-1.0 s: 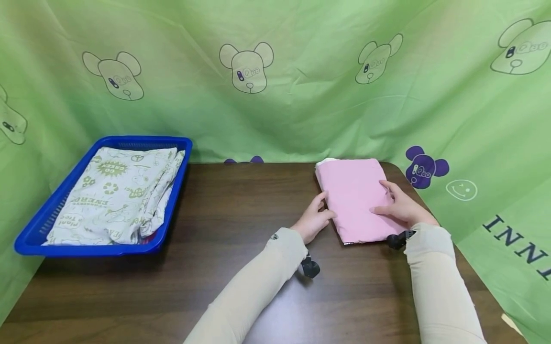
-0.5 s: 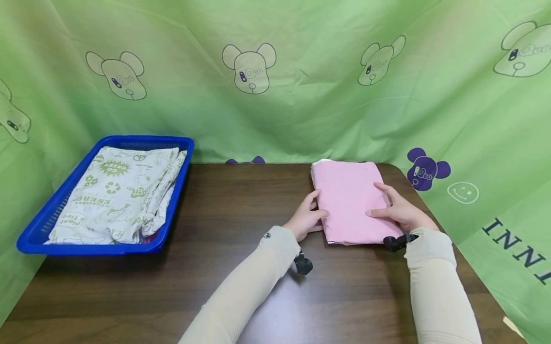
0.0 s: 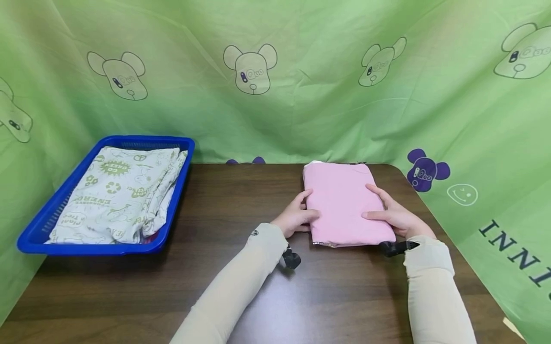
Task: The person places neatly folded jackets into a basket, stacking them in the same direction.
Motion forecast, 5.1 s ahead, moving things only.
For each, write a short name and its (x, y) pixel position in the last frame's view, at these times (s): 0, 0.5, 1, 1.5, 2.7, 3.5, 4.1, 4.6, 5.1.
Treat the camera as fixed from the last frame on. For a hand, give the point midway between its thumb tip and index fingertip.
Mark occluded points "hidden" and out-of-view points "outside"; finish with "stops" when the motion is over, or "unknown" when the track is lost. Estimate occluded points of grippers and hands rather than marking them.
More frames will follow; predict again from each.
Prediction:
folded pink jacket: (344, 203) (333, 203) (322, 200) (313, 195) (275, 178) (233, 162) (184, 158) (143, 163) (111, 176)
left hand: (331, 201) (325, 203) (313, 200) (303, 196) (256, 180) (208, 168) (151, 164) (103, 171) (70, 185)
right hand: (378, 198) (368, 199) (358, 198) (350, 195) (317, 186) (278, 171) (232, 168) (194, 172) (163, 183)

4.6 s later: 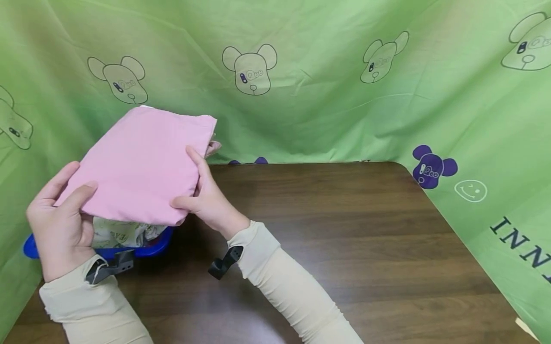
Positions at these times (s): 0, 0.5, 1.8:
folded pink jacket: (144, 165) (113, 179) (125, 193)
left hand: (105, 174) (73, 189) (86, 220)
right hand: (195, 173) (165, 186) (168, 206)

